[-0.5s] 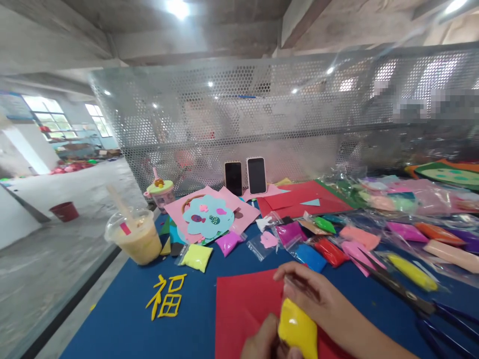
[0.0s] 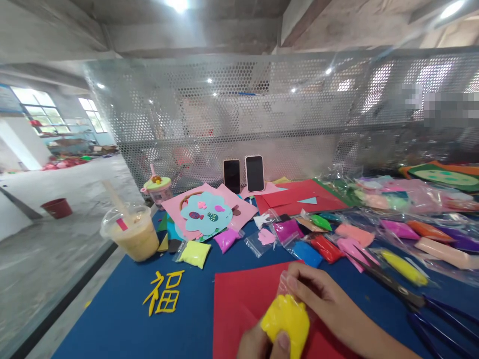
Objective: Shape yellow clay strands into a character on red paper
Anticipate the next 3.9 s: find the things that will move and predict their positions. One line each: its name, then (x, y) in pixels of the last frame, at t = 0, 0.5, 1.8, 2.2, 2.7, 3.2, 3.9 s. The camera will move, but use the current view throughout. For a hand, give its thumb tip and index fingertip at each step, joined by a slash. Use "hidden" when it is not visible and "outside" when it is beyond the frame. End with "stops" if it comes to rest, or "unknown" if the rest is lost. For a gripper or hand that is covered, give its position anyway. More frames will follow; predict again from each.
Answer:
bag of yellow clay: (286, 321) (285, 332) (291, 345) stops
right hand: (284, 275)/(290, 299) (284, 290)/(293, 318) (286, 304)/(309, 332) (283, 309)/(314, 335) (285, 309)/(314, 334) (288, 309)/(317, 338) (291, 294)/(314, 328)

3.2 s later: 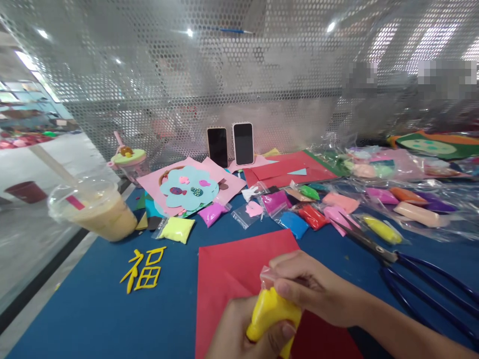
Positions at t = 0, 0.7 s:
right hand: (271, 283)/(298, 305) (275, 266)/(296, 294)

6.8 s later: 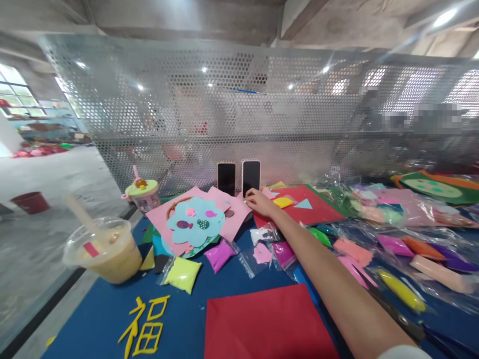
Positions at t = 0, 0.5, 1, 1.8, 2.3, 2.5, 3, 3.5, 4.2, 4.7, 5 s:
bag of light green clay: hidden (255, 201) (280, 230) outside outside outside outside outside outside outside outside
right hand: (243, 205)/(241, 199) (249, 197)/(249, 192) (264, 203)/(278, 218) (262, 344)/outside (264, 342)/(279, 356) (262, 322)/(283, 350) (267, 346)/(268, 347) outside/(277, 357) outside outside outside

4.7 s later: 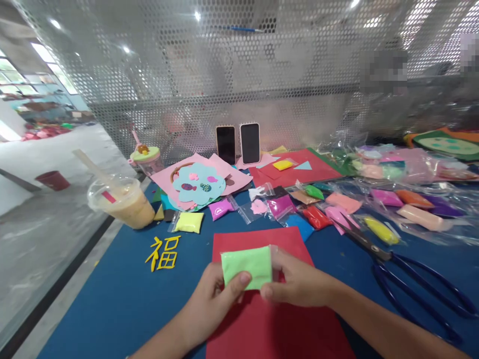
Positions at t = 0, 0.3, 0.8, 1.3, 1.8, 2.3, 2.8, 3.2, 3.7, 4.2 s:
red paper sheet: (269, 311) (269, 311) (269, 311) (264, 295) (263, 294) (262, 291) (285, 316) (252, 272) (267, 287) (273, 297)
bag of light green clay: (248, 268) (253, 273) (256, 262) (312, 211) (340, 195) (329, 173) (326, 183) stops
bag of tan-orange clay: (302, 196) (302, 196) (302, 196) (302, 196) (302, 196) (302, 196) (306, 194) (310, 191) (287, 246) (259, 297)
left hand: (255, 273)/(238, 305) (249, 282)/(252, 305) (263, 300)/(264, 267) (262, 341)/(249, 279) outside/(258, 310) (219, 299)/(218, 259) (221, 321)/(231, 303) (191, 305)/(189, 275) (216, 345)/(218, 302) (269, 314)/(269, 280)
right hand: (255, 293)/(259, 296) (251, 295)/(263, 300) (264, 249)/(267, 261) (324, 200)/(314, 205) (343, 187)/(348, 183) (334, 181)/(343, 160) (299, 195)/(301, 198) (320, 184)/(320, 188) (298, 227)/(297, 228) (255, 300)/(267, 296)

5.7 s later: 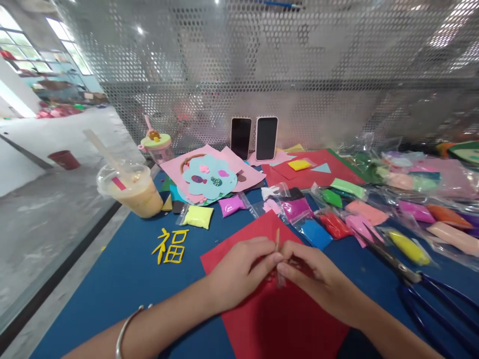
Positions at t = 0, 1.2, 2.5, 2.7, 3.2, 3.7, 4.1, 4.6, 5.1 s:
bag of tan-orange clay: (279, 257) (289, 252) (288, 251) (289, 248) (293, 258) (292, 262) (283, 259) (282, 267) (283, 267)
left hand: (284, 255)/(282, 283) (265, 251)/(268, 253) (251, 248)/(289, 260) (253, 249)/(279, 250) (281, 255)/(291, 265) (292, 287)/(297, 287) (287, 284)/(289, 266) (295, 304)/(296, 284) (292, 306)/(299, 281)
right hand: (277, 264)/(284, 282) (285, 269)/(289, 286) (304, 232)/(277, 225) (304, 230)/(276, 226) (273, 266)/(286, 224) (276, 278)/(270, 231) (270, 278)/(267, 227) (266, 278)/(259, 233) (264, 280)/(256, 238)

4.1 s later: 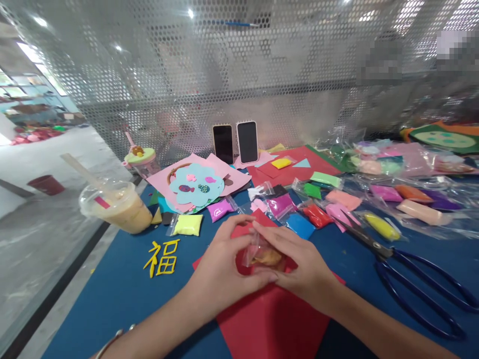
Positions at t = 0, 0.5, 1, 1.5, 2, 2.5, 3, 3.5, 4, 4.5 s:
bag of tan-orange clay: (266, 254) (265, 262) (267, 262) (254, 245) (262, 236) (265, 248) (263, 237) (258, 241) (260, 247) (259, 249)
left hand: (271, 276)/(272, 260) (280, 295)/(279, 275) (278, 297)/(283, 272) (267, 263)/(273, 243) (269, 268)/(277, 240) (245, 254)/(271, 256) (255, 251)/(270, 244) (263, 271)/(276, 234) (266, 270)/(277, 240) (269, 267)/(276, 250)
right hand: (255, 274)/(249, 226) (252, 274)/(242, 233) (251, 277)/(241, 238) (272, 232)/(279, 243) (281, 223)/(285, 239) (290, 223)/(286, 233) (280, 223)/(280, 234) (274, 228)/(272, 238) (276, 228)/(277, 241) (272, 233)/(275, 243)

